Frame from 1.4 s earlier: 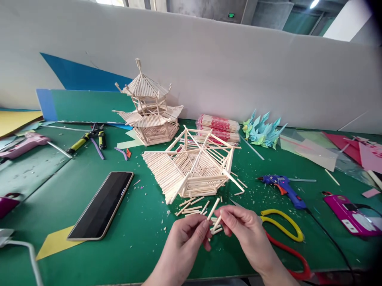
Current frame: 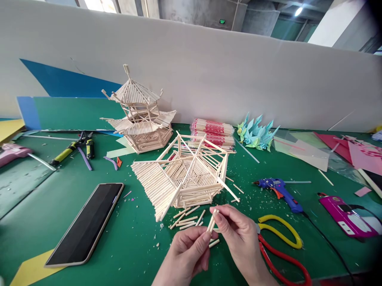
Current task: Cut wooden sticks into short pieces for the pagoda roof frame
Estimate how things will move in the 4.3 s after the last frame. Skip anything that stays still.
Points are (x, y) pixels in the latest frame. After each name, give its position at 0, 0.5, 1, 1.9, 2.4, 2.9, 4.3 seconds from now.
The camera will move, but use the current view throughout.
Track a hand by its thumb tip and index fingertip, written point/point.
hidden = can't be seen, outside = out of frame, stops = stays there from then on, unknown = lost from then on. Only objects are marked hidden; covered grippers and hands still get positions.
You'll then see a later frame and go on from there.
long wooden stick: (209, 227) (209, 227) (200, 254) (209, 226) stops
right hand: (215, 215)/(210, 216) (213, 214)/(212, 226) (212, 210)/(215, 226) (211, 212)/(215, 229) (212, 212)/(215, 229) stops

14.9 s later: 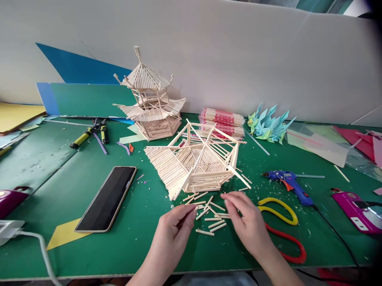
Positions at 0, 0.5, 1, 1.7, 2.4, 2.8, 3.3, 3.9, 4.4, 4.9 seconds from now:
long wooden stick: (192, 213) (192, 230) (176, 250) (177, 242) (187, 227) (189, 231) (212, 229) (213, 209) (203, 207) (217, 207)
short wooden stick piece: hidden hidden hidden hidden hidden hidden (223, 217) (221, 196) (212, 193) (233, 199)
left hand: (199, 215)/(202, 212) (201, 212)/(208, 216) (183, 228)/(190, 228) (185, 224)/(191, 223) (192, 210)/(199, 209) (195, 212)/(201, 215) (221, 213)/(226, 220) (223, 199)/(227, 208) (215, 193)/(220, 210) unknown
right hand: (227, 204)/(220, 199) (252, 189)/(246, 185) (241, 185)/(238, 185) (247, 174)/(245, 172) (220, 204)/(215, 204) (223, 204)/(214, 202) (227, 203)/(224, 212) (220, 197)/(218, 201) (211, 193)/(212, 200) (231, 197)/(232, 208)

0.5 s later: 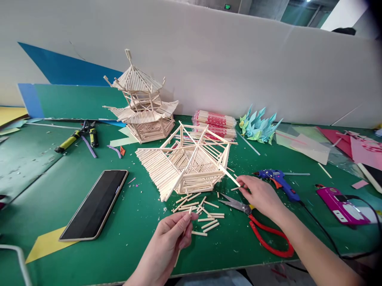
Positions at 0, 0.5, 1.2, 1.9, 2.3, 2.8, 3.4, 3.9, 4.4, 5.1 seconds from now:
long wooden stick: (184, 232) (168, 253) (169, 245) (178, 229) (180, 233) (203, 229) (204, 209) (195, 207) (209, 207) (226, 206)
short wooden stick piece: hidden hidden hidden hidden hidden (214, 216) (212, 196) (203, 194) (224, 199) (230, 200)
left hand: (193, 213)/(200, 217) (174, 230)/(182, 230) (176, 226)/(183, 225) (184, 212)/(191, 211) (187, 213)/(192, 217) (212, 212)/(217, 220) (214, 199)/(218, 208) (206, 194)/(211, 210) unknown
right hand: (243, 188)/(237, 185) (233, 185)/(230, 185) (239, 174)/(237, 172) (213, 204)/(208, 205) (215, 204)/(207, 203) (217, 203)/(215, 212) (211, 197)/(210, 201) (203, 194)/(203, 200) (222, 197)/(223, 208) (231, 189)/(233, 200)

